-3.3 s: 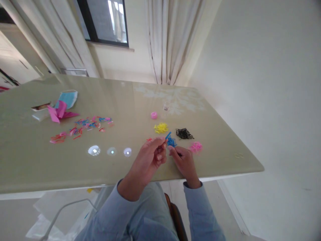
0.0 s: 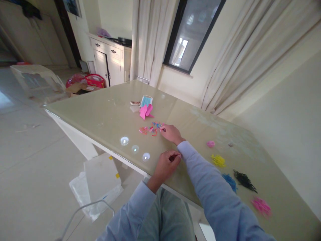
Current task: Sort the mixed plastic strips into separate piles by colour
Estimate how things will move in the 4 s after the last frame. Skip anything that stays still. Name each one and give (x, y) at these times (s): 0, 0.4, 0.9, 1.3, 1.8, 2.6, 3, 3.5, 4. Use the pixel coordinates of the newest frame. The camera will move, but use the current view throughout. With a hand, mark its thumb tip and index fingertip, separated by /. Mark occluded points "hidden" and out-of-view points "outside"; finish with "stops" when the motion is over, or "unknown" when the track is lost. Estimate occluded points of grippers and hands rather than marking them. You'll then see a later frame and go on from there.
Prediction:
blue plastic strip: hidden hidden hidden hidden (164, 134) (221, 166) (241, 181) (242, 189) hidden
left hand: (179, 156)/(181, 158) (180, 156)/(181, 158) (180, 155)/(181, 158) (180, 155)/(181, 158) (180, 155)/(181, 158) (181, 156)/(178, 156) (181, 157)/(177, 156) stops
right hand: (161, 130)/(160, 132) (163, 131)/(161, 133) (163, 133)/(161, 133) (160, 136)/(159, 135) (165, 134)/(164, 136) (226, 171)/(223, 176) (248, 187)/(241, 190) (246, 188)/(241, 191) (238, 186)/(234, 186)

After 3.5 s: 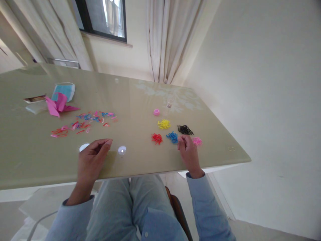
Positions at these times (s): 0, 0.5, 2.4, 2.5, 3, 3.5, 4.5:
blue plastic strip: hidden hidden hidden hidden (90, 118) (134, 130) hidden
left hand: (111, 142)/(110, 142) (111, 141)/(110, 141) (91, 115)/(94, 117) (90, 114)/(93, 116) (89, 118)/(93, 122) (134, 130)/(134, 138) (174, 134)/(173, 137)
right hand: (179, 137)/(178, 141) (178, 138)/(177, 139) (167, 152)/(167, 150) (167, 151)/(167, 150) (166, 151)/(167, 150) (167, 149)/(166, 151) (171, 149)/(168, 153)

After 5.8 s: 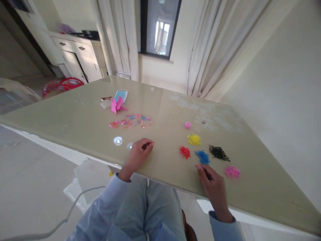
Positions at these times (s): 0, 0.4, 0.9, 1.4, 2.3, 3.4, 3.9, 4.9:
right hand: (198, 167)/(196, 170) (155, 142)/(154, 140) (137, 124)/(136, 125) (138, 123)/(139, 125) (139, 119)/(140, 119) (139, 121)/(141, 123) (138, 120)/(138, 119) (137, 118)/(137, 120)

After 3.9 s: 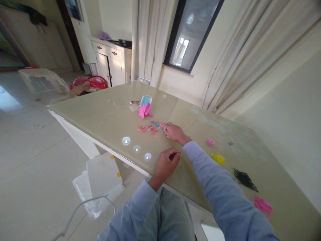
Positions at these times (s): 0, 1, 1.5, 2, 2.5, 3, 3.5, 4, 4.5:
blue plastic strip: hidden (164, 126) (172, 132) (228, 176) (254, 188) (252, 186) (235, 182) hidden hidden
left hand: (178, 154)/(181, 155) (178, 154)/(181, 155) (178, 154)/(180, 154) (179, 154)/(178, 153) (178, 154)/(174, 151) (177, 154)/(174, 149) (177, 153)/(173, 149) (179, 153)/(175, 150) (175, 147)/(175, 148)
right hand: (165, 129)/(163, 128) (164, 127)/(163, 128) (171, 133)/(169, 131) (233, 181)/(229, 175) (261, 193)/(255, 187) (258, 189)/(255, 185) (239, 184)/(237, 178) (233, 193)/(226, 190) (226, 193)/(221, 189)

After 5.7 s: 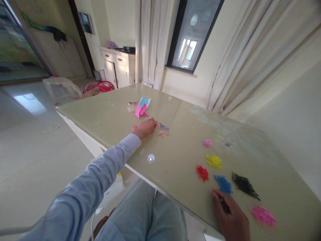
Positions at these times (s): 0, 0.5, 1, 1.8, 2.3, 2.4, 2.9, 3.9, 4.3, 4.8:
blue plastic strip: hidden (161, 137) (204, 163) (236, 189) hidden hidden hidden hidden hidden hidden
left hand: (155, 126)/(156, 128) (160, 137)/(159, 140) (202, 164)/(199, 165) (234, 186)/(233, 189) (229, 184)/(227, 185) (229, 182)/(227, 182) (177, 162)/(174, 164) (166, 160)/(166, 166) stops
right hand: (215, 195)/(213, 193) (215, 195)/(213, 193) (217, 195)/(213, 194) (219, 198)/(214, 198) (218, 199)/(213, 198) (219, 199)/(214, 196) (218, 198)/(214, 196) (164, 127)/(163, 127) (164, 127)/(163, 129) (162, 127)/(164, 130)

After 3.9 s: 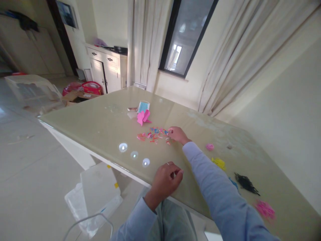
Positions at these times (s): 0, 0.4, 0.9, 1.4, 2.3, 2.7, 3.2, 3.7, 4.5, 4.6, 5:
blue plastic strip: hidden (168, 133) (171, 134) (203, 160) (239, 181) hidden hidden hidden hidden hidden hidden
red plastic strip: hidden hidden hidden hidden hidden hidden hidden hidden (151, 140) (150, 139) (165, 145)
left hand: (181, 170)/(181, 176) (181, 170)/(181, 176) (180, 169)/(179, 176) (180, 168)/(178, 174) (179, 169)/(175, 171) (178, 169)/(174, 169) (180, 169)/(175, 170) (182, 169)/(177, 171) (150, 142)/(151, 143) (151, 141)/(150, 142) (168, 150)/(168, 154)
right hand: (168, 134)/(167, 133) (169, 134)/(167, 135) (170, 134)/(171, 138) (207, 164)/(201, 168) (244, 184)/(242, 187) (239, 188)/(237, 189) (242, 189)/(238, 189) (222, 196)/(217, 194) (215, 195)/(212, 195) stops

